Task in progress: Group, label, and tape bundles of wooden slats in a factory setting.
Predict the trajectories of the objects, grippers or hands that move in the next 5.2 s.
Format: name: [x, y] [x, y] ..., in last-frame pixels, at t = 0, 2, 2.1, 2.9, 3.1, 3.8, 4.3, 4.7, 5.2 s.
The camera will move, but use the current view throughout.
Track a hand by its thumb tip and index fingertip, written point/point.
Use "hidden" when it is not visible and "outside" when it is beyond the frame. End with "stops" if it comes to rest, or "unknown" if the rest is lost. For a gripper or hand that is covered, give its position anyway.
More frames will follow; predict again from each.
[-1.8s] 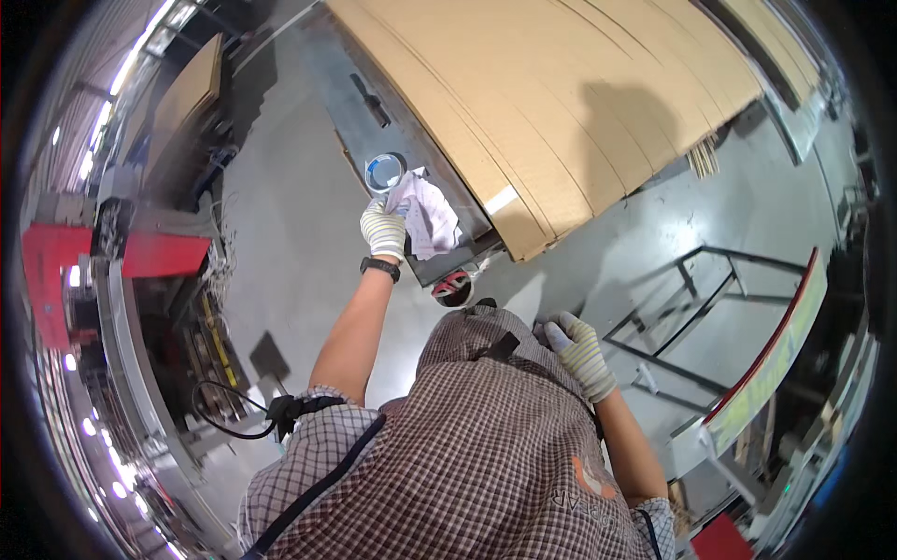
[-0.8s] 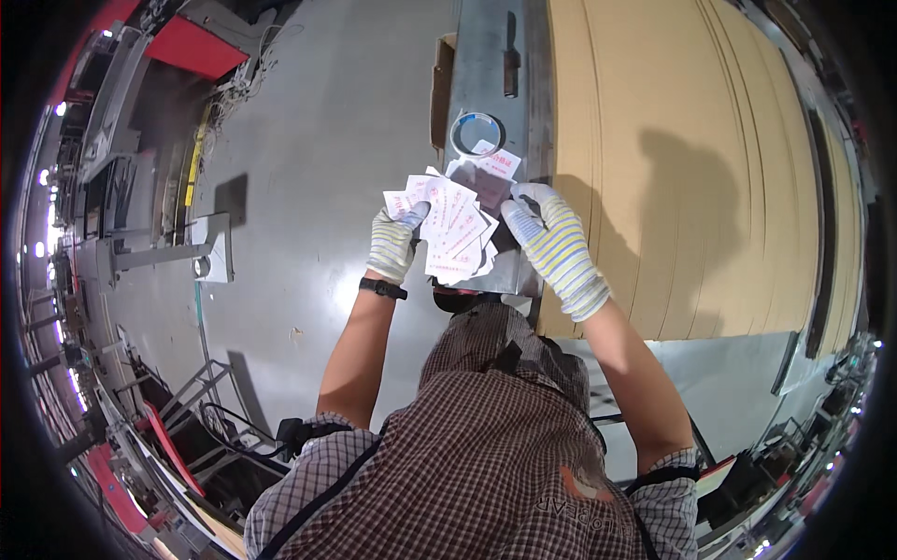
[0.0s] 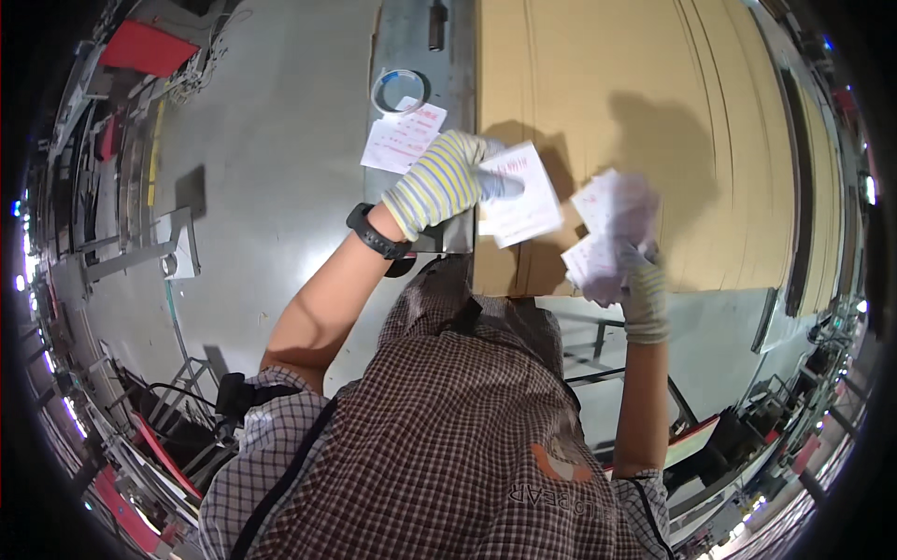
stack of white paper labels: [614, 235] [537, 254] [541, 254] [595, 252] [611, 242] [652, 248] [667, 259] [688, 250] [703, 247]
white label with red print: [520, 193] [505, 208] stops
white label with red print: hidden hidden hidden [604, 293] [628, 283] [677, 222] stops
white label with red print: hidden hidden hidden hidden hidden [665, 280] [703, 240] stops
white label with red print: hidden hidden hidden hidden hidden hidden [672, 275] [719, 238] [724, 234]
white label with red print: hidden hidden hidden hidden hidden hidden hidden [695, 258] [732, 260]
left hand: [519, 179]/[509, 173] [532, 268]/[531, 243] [539, 272]/[537, 247] [599, 284]/[597, 255] [608, 281]/[605, 277] [660, 278]/[657, 273] [677, 289]/[669, 280] [692, 267]/[686, 264] [705, 260]/[700, 262]
right hand: [614, 245]/[614, 233] [624, 217]/[644, 195] [613, 232]/[632, 206] [623, 272]/[637, 257] [639, 273]/[643, 261] [680, 276]/[679, 266] [683, 271]/[689, 250] [721, 242]/[728, 240] [732, 255]/[732, 244]

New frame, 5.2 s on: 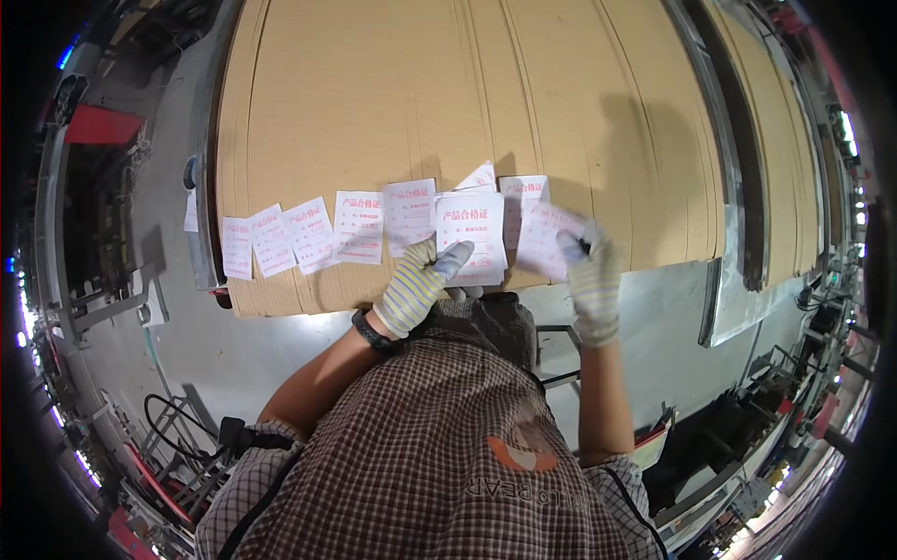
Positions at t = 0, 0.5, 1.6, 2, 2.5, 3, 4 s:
stack of white paper labels: [469, 234] [539, 244] [635, 220] [656, 227] [670, 221] [661, 224] [181, 218]
white label with red print: [549, 241] [564, 210] stops
white label with red print: [469, 235] [578, 256] [606, 211] stops
white label with red print: hidden [532, 247] [649, 203] stops
white label with red print: hidden hidden [638, 243] [677, 213] stops
white label with red print: hidden hidden hidden [665, 238] [707, 210] stops
left hand: [470, 251]/[477, 253] [544, 259]/[545, 259] [640, 252]/[632, 244] [660, 247]/[652, 239] [669, 235]/[665, 239] [665, 244]/[657, 246] [175, 221]/[186, 219]
right hand: [554, 234]/[556, 217] [581, 249]/[588, 236] [648, 243]/[652, 228] [684, 210]/[691, 200] [703, 208]/[708, 196] [684, 248]/[688, 234] [537, 398]/[546, 387]

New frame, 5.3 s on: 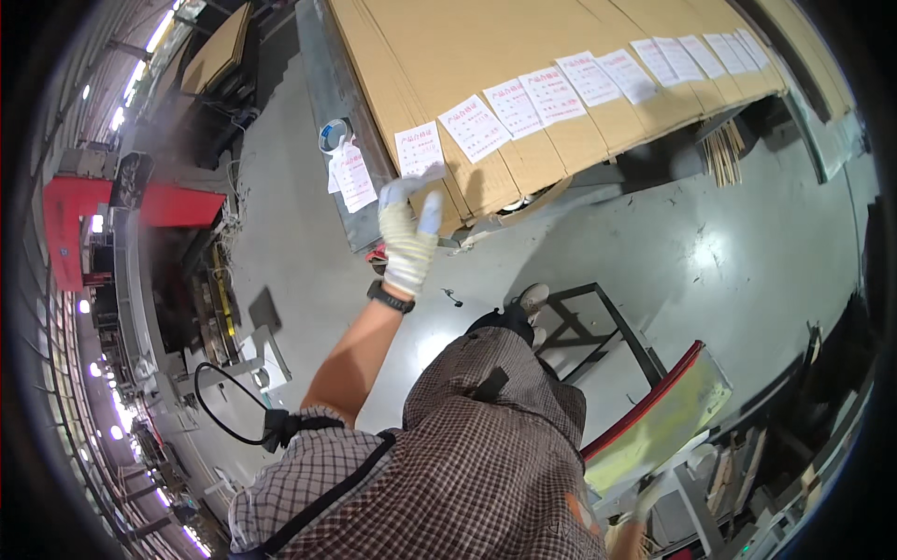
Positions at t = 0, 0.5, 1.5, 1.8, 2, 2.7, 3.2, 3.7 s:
tape roll with blue core: [335, 136] [335, 136] [335, 136] [335, 136] [335, 136] [335, 136] [403, 247] [399, 304]
bundle of wooden slats: [392, 98] [430, 85] [404, 112] [403, 126] [408, 132] [349, 152] stops
metal stand with green, red-edged top: [659, 427] [608, 418] [514, 356] stops
white label with red print: [421, 151] [421, 151] [421, 151] [434, 182] [441, 182] [434, 241] stops
left hand: [439, 197]/[427, 186] [431, 178]/[444, 182] [451, 200]/[455, 205] [452, 227]/[459, 226] [450, 209]/[465, 212] [343, 181]/[332, 164] [393, 276]/[398, 252] [426, 354]/[428, 339]
right hand: [666, 467]/[657, 456] [642, 411]/[642, 404] [473, 213]/[473, 211] [484, 245]/[495, 239] [487, 231]/[489, 233] [542, 263]/[553, 231] [417, 282]/[396, 238] [453, 373]/[459, 335]

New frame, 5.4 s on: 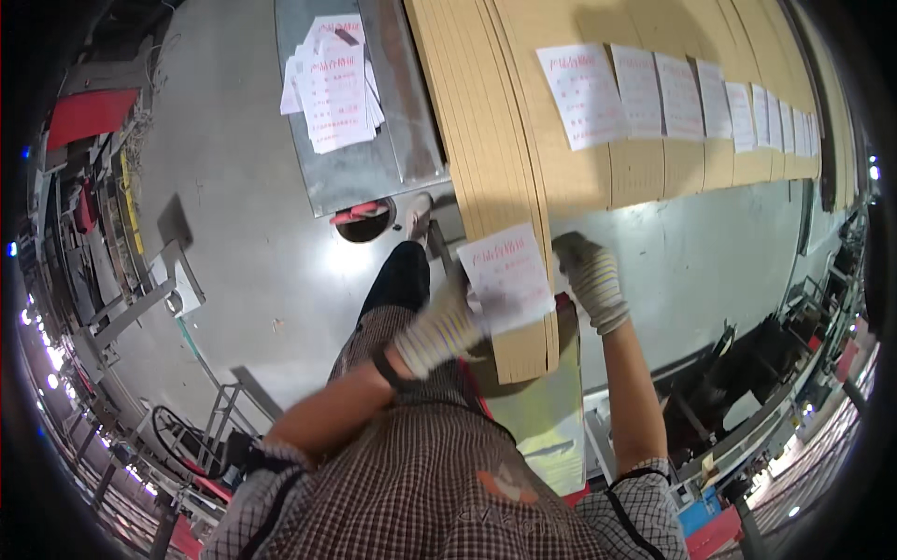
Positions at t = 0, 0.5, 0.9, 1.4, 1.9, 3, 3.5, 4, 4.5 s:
tape roll with blue core: [566, 252] [551, 234] hidden hidden hidden [378, 348] [412, 356] [462, 366] [533, 378]
bundle of wooden slats: [491, 182] [496, 213] [467, 221] [363, 372] [391, 335] [312, 336] [468, 364] [498, 206] [497, 226]
white label with red print: [506, 279] [523, 500] hidden hidden hidden hidden hidden hidden hidden
left hand: [509, 287]/[508, 248] [496, 237]/[484, 213] [490, 333]/[522, 309] [401, 381]/[449, 373] [405, 322]/[437, 330] [327, 341]/[378, 318] [488, 398]/[492, 340] [519, 270]/[498, 233] [490, 381]/[486, 368]
right hand: [553, 258]/[553, 256] [524, 246]/[530, 229] [519, 349]/[544, 303] [413, 388]/[447, 363] [418, 323]/[433, 339] [346, 374]/[384, 336] [522, 401]/[531, 360] [538, 255]/[521, 251] [502, 411]/[471, 380]

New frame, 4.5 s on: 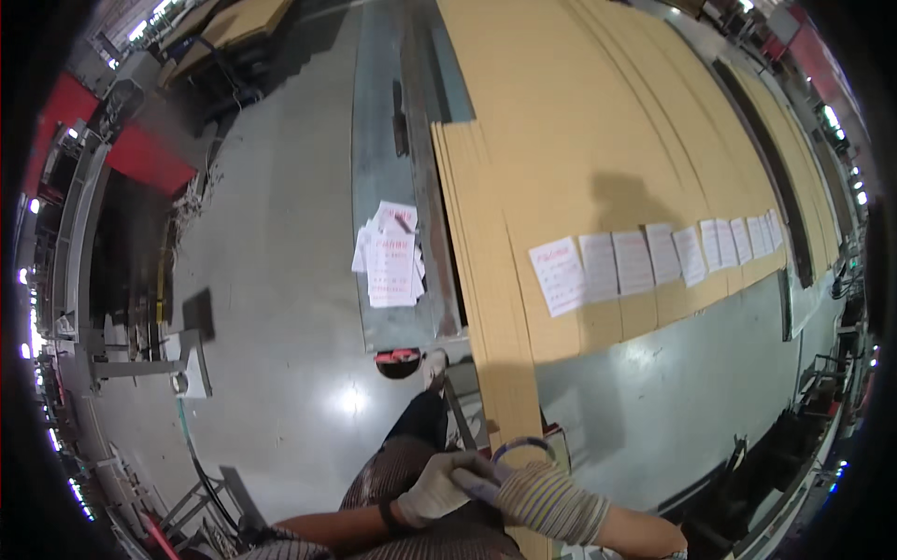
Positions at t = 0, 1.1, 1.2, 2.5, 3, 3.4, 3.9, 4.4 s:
tape roll with blue core: [524, 463] [498, 444] [507, 440] [599, 395] [528, 484] [546, 435] [611, 419] hidden
bundle of wooden slats: [502, 364] [495, 335] [488, 331] [527, 467] [523, 456] [523, 456] [523, 456] [551, 472]
left hand: [492, 479]/[490, 471] [467, 421]/[475, 413] [477, 420]/[479, 407] [520, 444]/[512, 409] [483, 504]/[477, 496] [520, 484]/[508, 453] [464, 470]/[459, 464] [540, 428]/[548, 404]
right hand: [501, 497]/[478, 471] [471, 459]/[511, 421] [469, 469]/[488, 441] [539, 416]/[569, 399] [514, 520]/[504, 499] [532, 481]/[533, 455] [580, 438]/[592, 436] [566, 421]/[593, 395]

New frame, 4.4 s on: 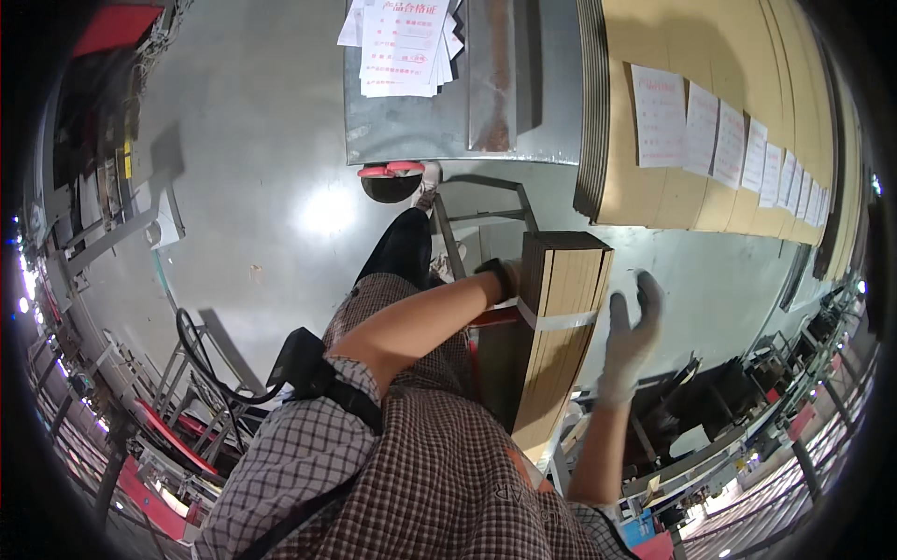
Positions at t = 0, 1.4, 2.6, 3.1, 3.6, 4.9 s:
bundle of wooden slats: [555, 350] [559, 367] [519, 402] [425, 448] [385, 429] [514, 493]
left hand: [552, 291]/[567, 265] [523, 313]/[517, 232] [496, 406]/[520, 339] [308, 343]/[367, 331] [385, 460]/[401, 447] [423, 426]/[476, 421]
right hand: [597, 302]/[635, 282] [588, 286]/[598, 276] [519, 451]/[528, 452] [524, 492]/[536, 482] [401, 374]/[408, 367] [543, 532]/[569, 519]

